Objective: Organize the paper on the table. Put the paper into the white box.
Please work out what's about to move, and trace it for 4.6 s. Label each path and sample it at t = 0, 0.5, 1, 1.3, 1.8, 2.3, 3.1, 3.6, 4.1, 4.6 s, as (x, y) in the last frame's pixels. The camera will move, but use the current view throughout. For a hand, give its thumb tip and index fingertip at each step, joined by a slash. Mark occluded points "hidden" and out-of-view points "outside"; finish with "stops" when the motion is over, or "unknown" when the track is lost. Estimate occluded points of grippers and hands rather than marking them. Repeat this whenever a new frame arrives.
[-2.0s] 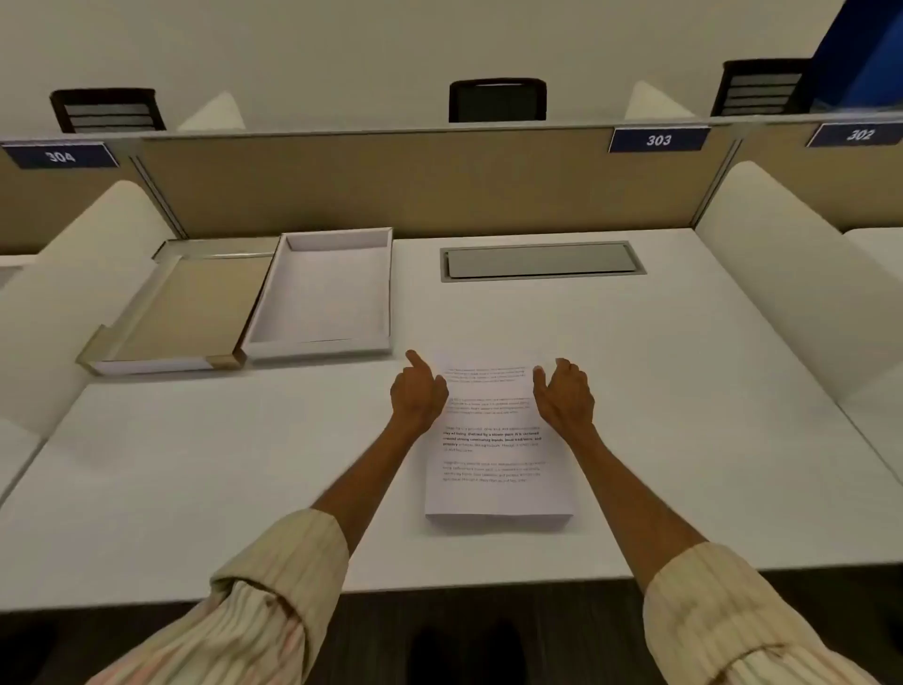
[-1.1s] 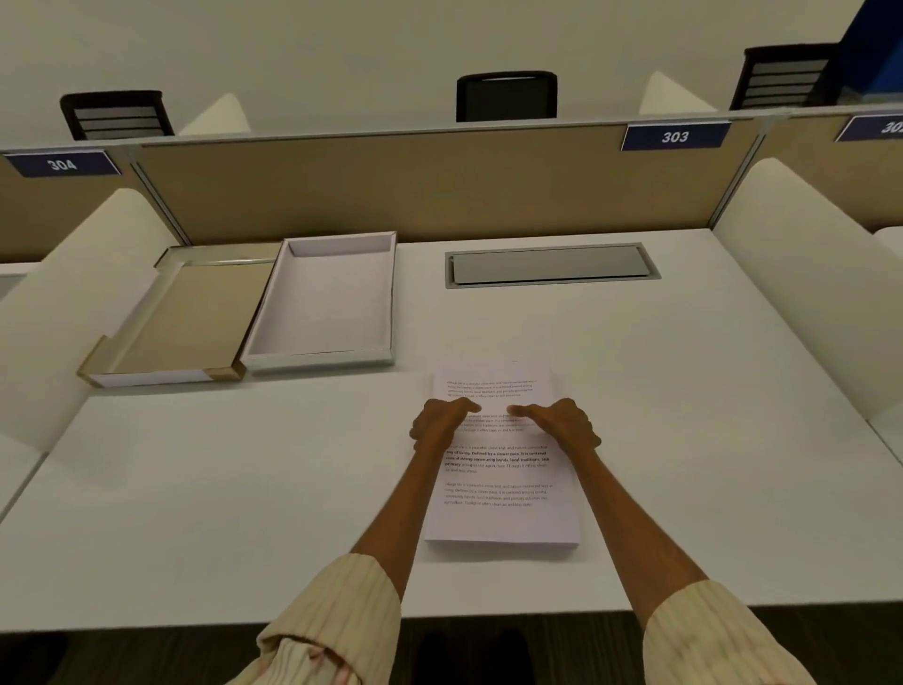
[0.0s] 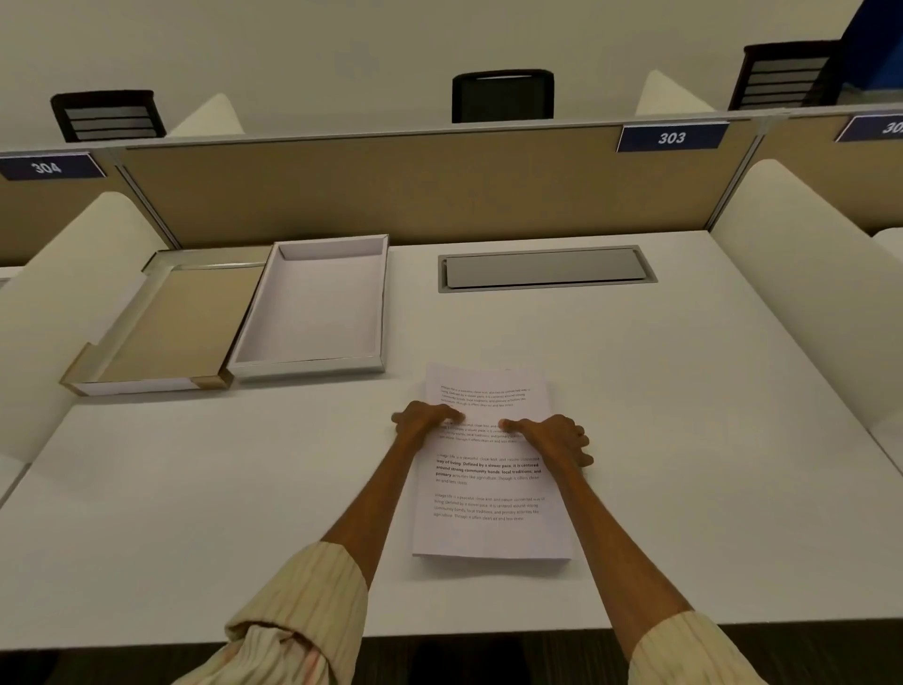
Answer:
stack of printed paper: (490, 453) (487, 440) (482, 403) (470, 411) (468, 409) (478, 400) (472, 403) (479, 398) (439, 365) (339, 310)
left hand: (463, 418)/(442, 418) (461, 408)/(442, 398) (443, 383)/(422, 364) (423, 369)/(410, 348) (400, 335)/(397, 330) (441, 367)/(426, 342) (415, 330)/(397, 323) (449, 408)/(412, 386) (409, 357)/(371, 357) (312, 301)/(299, 312)
right hand: (503, 424)/(558, 434) (509, 404)/(530, 403) (516, 367)/(550, 336) (537, 342)/(532, 344) (550, 332)/(537, 336) (503, 379)/(526, 347) (574, 320)/(547, 319) (504, 407)/(521, 383) (467, 354)/(478, 348) (362, 294)/(377, 300)

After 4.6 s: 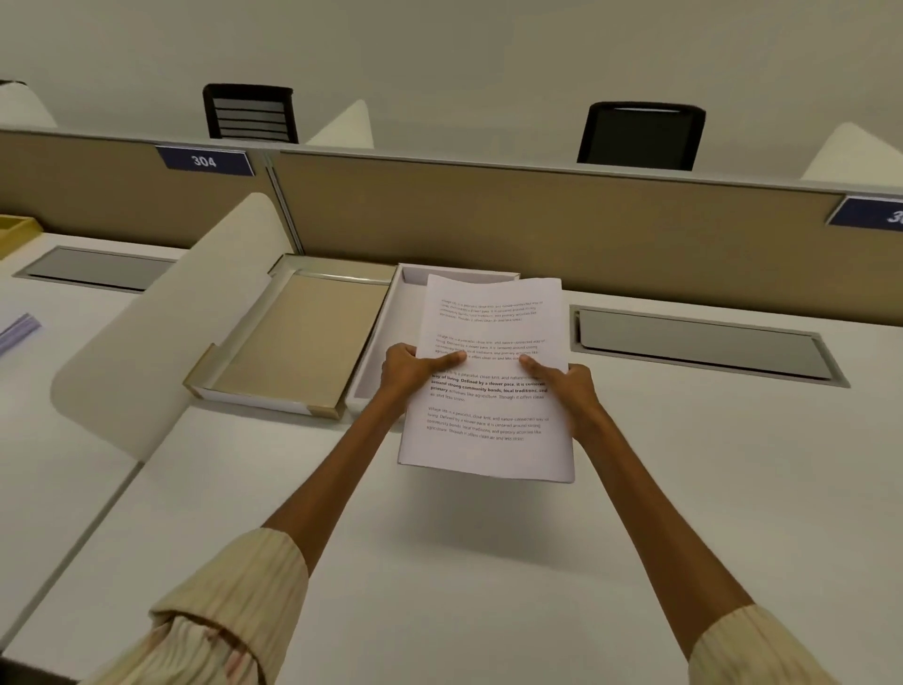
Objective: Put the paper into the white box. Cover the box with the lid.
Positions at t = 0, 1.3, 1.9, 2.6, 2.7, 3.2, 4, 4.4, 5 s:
stack of printed paper: (490, 374) (447, 342) (445, 344) (445, 345) (445, 346) (444, 343) (433, 344) stops
left hand: (462, 359)/(440, 364) (425, 325)/(397, 329) (405, 331)/(398, 325) (402, 338)/(401, 333) (402, 338)/(404, 336) (408, 334)/(405, 319) (312, 355)/(314, 342) (266, 415)/(273, 381) (272, 404)/(271, 401)
right hand: (521, 362)/(528, 366) (475, 333)/(479, 339) (474, 340)/(480, 343) (484, 346)/(494, 345) (483, 346)/(494, 345) (475, 341)/(482, 342) (383, 347)/(406, 331) (315, 387)/(336, 359) (327, 404)/(321, 418)

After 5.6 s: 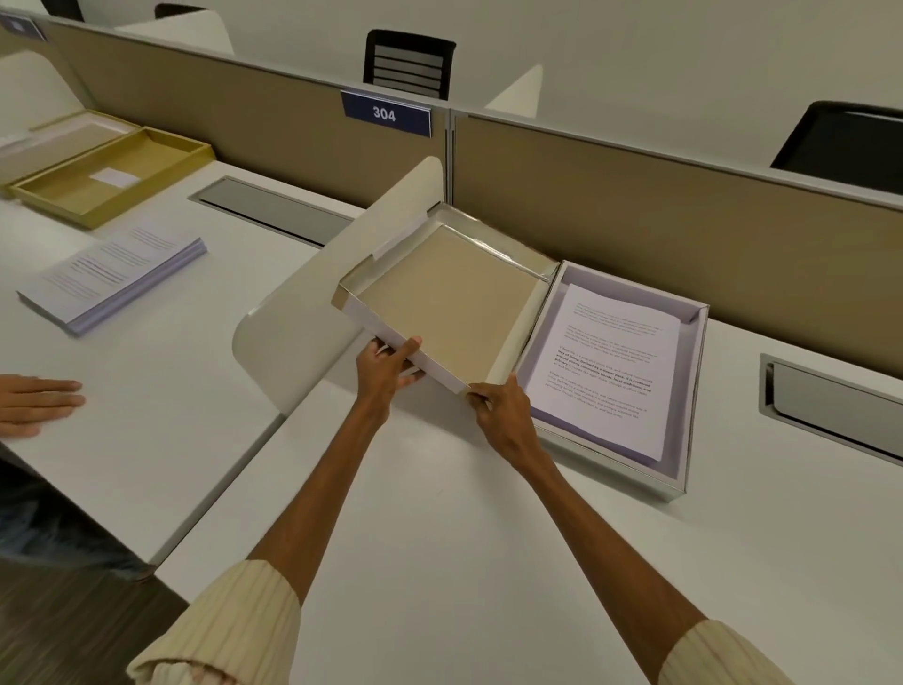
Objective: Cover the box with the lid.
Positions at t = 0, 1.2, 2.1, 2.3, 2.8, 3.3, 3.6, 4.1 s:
gold-edged box lid: (449, 297) (562, 290) (609, 352) (609, 359) (607, 363) (601, 370) (596, 378) (589, 385)
left hand: (420, 343)/(408, 339) (503, 337)/(507, 327) (530, 367)/(513, 373) (527, 373)/(511, 372) (520, 394)/(512, 379) (538, 328)/(543, 334) (556, 290)/(555, 311) (553, 284)/(549, 296)
right hand: (471, 396)/(465, 391) (566, 254)/(596, 253) (692, 384)/(686, 410) (693, 398)/(681, 419) (685, 425)/(682, 428) (708, 376)/(701, 379) (720, 337)/(697, 352) (710, 327)/(702, 335)

